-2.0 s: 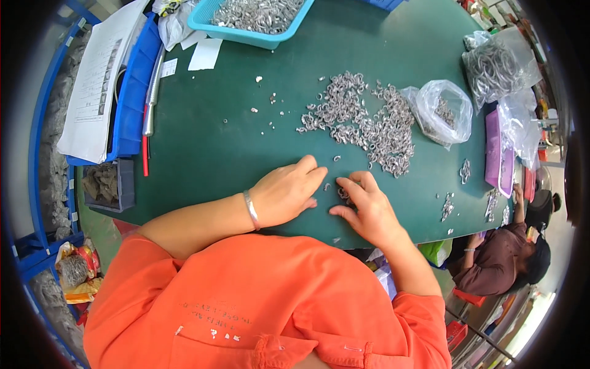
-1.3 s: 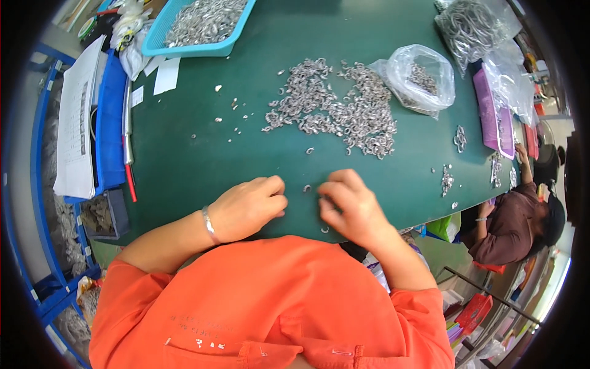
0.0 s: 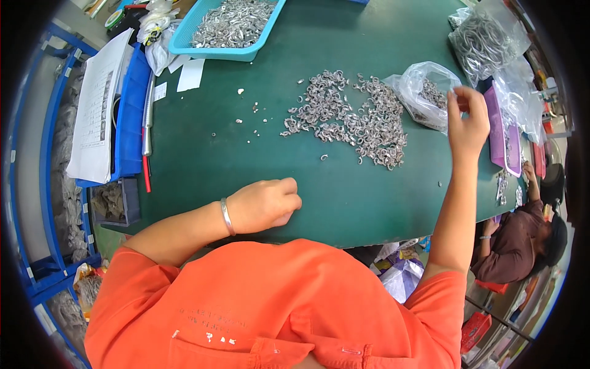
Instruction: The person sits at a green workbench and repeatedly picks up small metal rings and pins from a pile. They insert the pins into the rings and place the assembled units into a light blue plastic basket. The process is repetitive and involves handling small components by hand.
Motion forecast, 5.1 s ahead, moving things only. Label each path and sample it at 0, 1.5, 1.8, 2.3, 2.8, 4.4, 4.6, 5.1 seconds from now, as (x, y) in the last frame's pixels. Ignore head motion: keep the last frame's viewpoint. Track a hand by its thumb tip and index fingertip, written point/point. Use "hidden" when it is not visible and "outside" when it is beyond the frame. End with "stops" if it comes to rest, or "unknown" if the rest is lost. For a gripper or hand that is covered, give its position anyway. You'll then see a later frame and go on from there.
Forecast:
small metal ring: hidden (326, 179) (326, 179) (326, 179) (323, 181) (318, 211) stops
left hand: (286, 209)/(292, 207) (296, 170)/(299, 165) (290, 168)/(291, 164) (294, 166)/(296, 164) (294, 169)/(302, 162) (300, 173)/(306, 169) (301, 175)/(305, 170) (293, 175)/(295, 162)
right hand: (442, 97)/(446, 93) (353, 150)/(355, 146) (365, 163)/(368, 161) (440, 189)/(441, 185) (337, 182)/(334, 174) (321, 185)/(320, 175) (328, 182)/(329, 175) (321, 181)/(321, 176)

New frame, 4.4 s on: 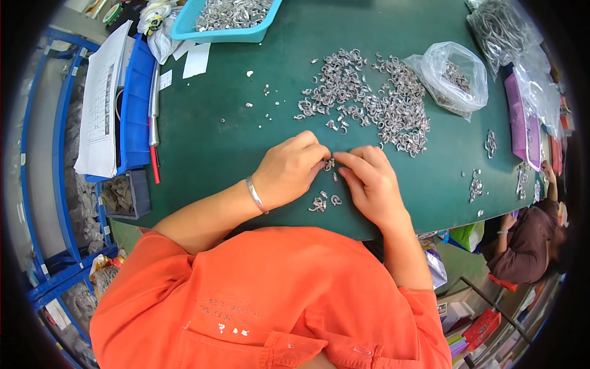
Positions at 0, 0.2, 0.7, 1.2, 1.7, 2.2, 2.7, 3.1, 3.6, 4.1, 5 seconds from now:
small metal ring: hidden hidden hidden hidden hidden hidden hidden (328, 139) (325, 147) (323, 147) (326, 152)
left hand: (318, 159)/(324, 155) (318, 161)/(323, 156) (309, 161)/(312, 147) (317, 167)/(317, 151) (321, 169)/(324, 165) (310, 166)/(313, 162) (321, 154)/(330, 144) (317, 138)/(328, 129) (324, 149)/(326, 140) (311, 134)/(318, 130) (318, 151)/(321, 147)
right hand: (340, 173)/(339, 161) (348, 169)/(349, 161) (340, 168)/(340, 162) (330, 169)/(337, 157) (335, 175)/(335, 165) (362, 168)/(359, 158) (356, 159)/(340, 136) (357, 147)/(354, 136) (372, 139)/(371, 134) (366, 143)/(366, 141) (367, 166)/(365, 163)

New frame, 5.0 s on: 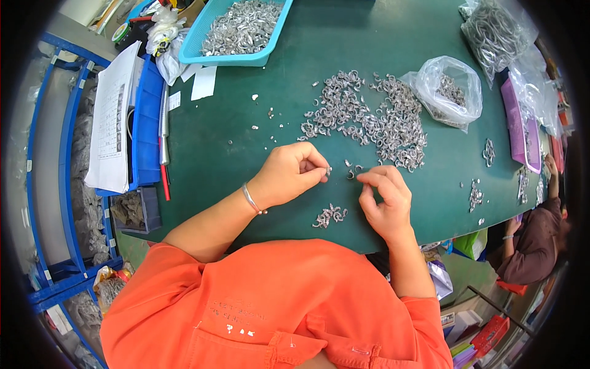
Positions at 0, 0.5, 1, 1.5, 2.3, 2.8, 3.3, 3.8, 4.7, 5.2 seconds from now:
left hand: (321, 170)/(324, 167) (328, 204)/(336, 199) (338, 172)/(348, 167) (299, 146)/(304, 132) (326, 158)/(335, 152) (330, 161)/(336, 157) (332, 163)/(335, 157) (333, 158)/(337, 152) (336, 176)/(339, 170) (331, 180)/(332, 172)
right hand: (368, 183)/(365, 180) (350, 193)/(351, 186) (356, 206)/(352, 198) (357, 192)/(354, 185) (373, 169)/(362, 159) (370, 170)/(368, 166) (370, 164)/(372, 159) (369, 174)/(370, 168) (358, 191)/(360, 183) (354, 188)/(356, 181)

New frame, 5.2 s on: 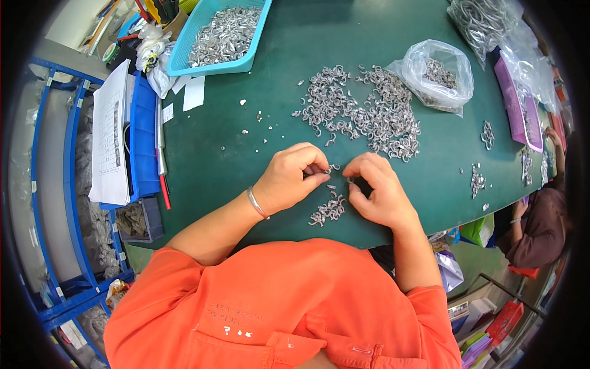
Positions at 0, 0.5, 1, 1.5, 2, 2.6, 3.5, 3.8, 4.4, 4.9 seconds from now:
left hand: (325, 177)/(325, 169) (328, 176)/(327, 167) (322, 207)/(326, 201) (322, 170)/(325, 161) (318, 165)/(321, 154) (325, 182)/(331, 178) (324, 172)/(323, 166) (323, 166)/(321, 162) (325, 183)/(325, 178) (325, 200)/(328, 198)
right hand: (349, 184)/(350, 176) (351, 175)/(350, 167) (341, 178)/(339, 171) (343, 152)/(340, 147) (351, 168)/(343, 164) (359, 157)/(345, 135) (349, 154)/(348, 150) (349, 164)/(346, 159) (342, 166)/(340, 162) (352, 189)/(348, 184)

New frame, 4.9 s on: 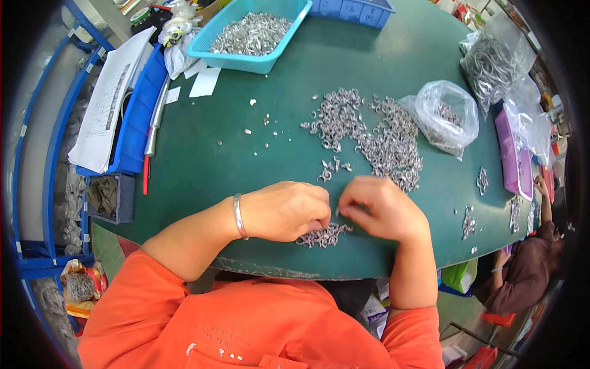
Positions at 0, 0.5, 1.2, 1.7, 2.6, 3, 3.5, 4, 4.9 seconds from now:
small metal ring: hidden (332, 191) (343, 195) (338, 220) hidden hidden hidden hidden hidden
small metal ring: hidden hidden hidden hidden (329, 179) (327, 181) (322, 181) (314, 163) hidden
left hand: (318, 221)/(322, 219) (315, 183)/(317, 176) (327, 192)/(334, 183) (327, 220)/(333, 214) (313, 195)/(317, 193) (318, 183)/(319, 173) (319, 188)/(320, 174) (306, 158)/(312, 155) (250, 36)/(251, 34)
right hand: (348, 214)/(345, 208) (361, 179)/(356, 171) (352, 198)/(351, 190) (348, 217)/(346, 209) (345, 205)/(347, 197) (336, 198)/(342, 190) (345, 200)/(344, 194) (329, 186)/(329, 180) (381, 172)/(375, 164)

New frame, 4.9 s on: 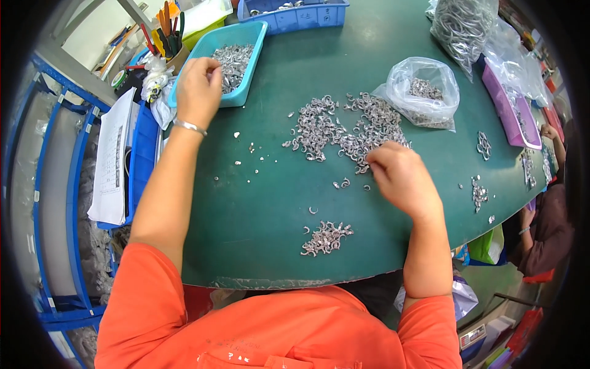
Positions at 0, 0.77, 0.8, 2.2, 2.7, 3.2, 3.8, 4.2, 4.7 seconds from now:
small metal ring: (336, 185) (326, 190) (326, 193) hidden hidden hidden hidden hidden hidden
left hand: (218, 76)/(218, 73) (323, 193)/(323, 190) (321, 196)/(321, 192) (310, 166)/(319, 163) (320, 176)/(321, 169) (319, 186)/(320, 183) (301, 176)/(309, 169) (316, 182)/(314, 177) (312, 177)/(312, 168)
right hand: (370, 168)/(362, 162) (356, 179)/(353, 173) (356, 181)/(354, 175) (353, 182)/(346, 179) (351, 176)/(348, 170) (339, 192)/(335, 186) (342, 169)/(326, 165) (343, 174)/(341, 168) (337, 186)/(333, 179)

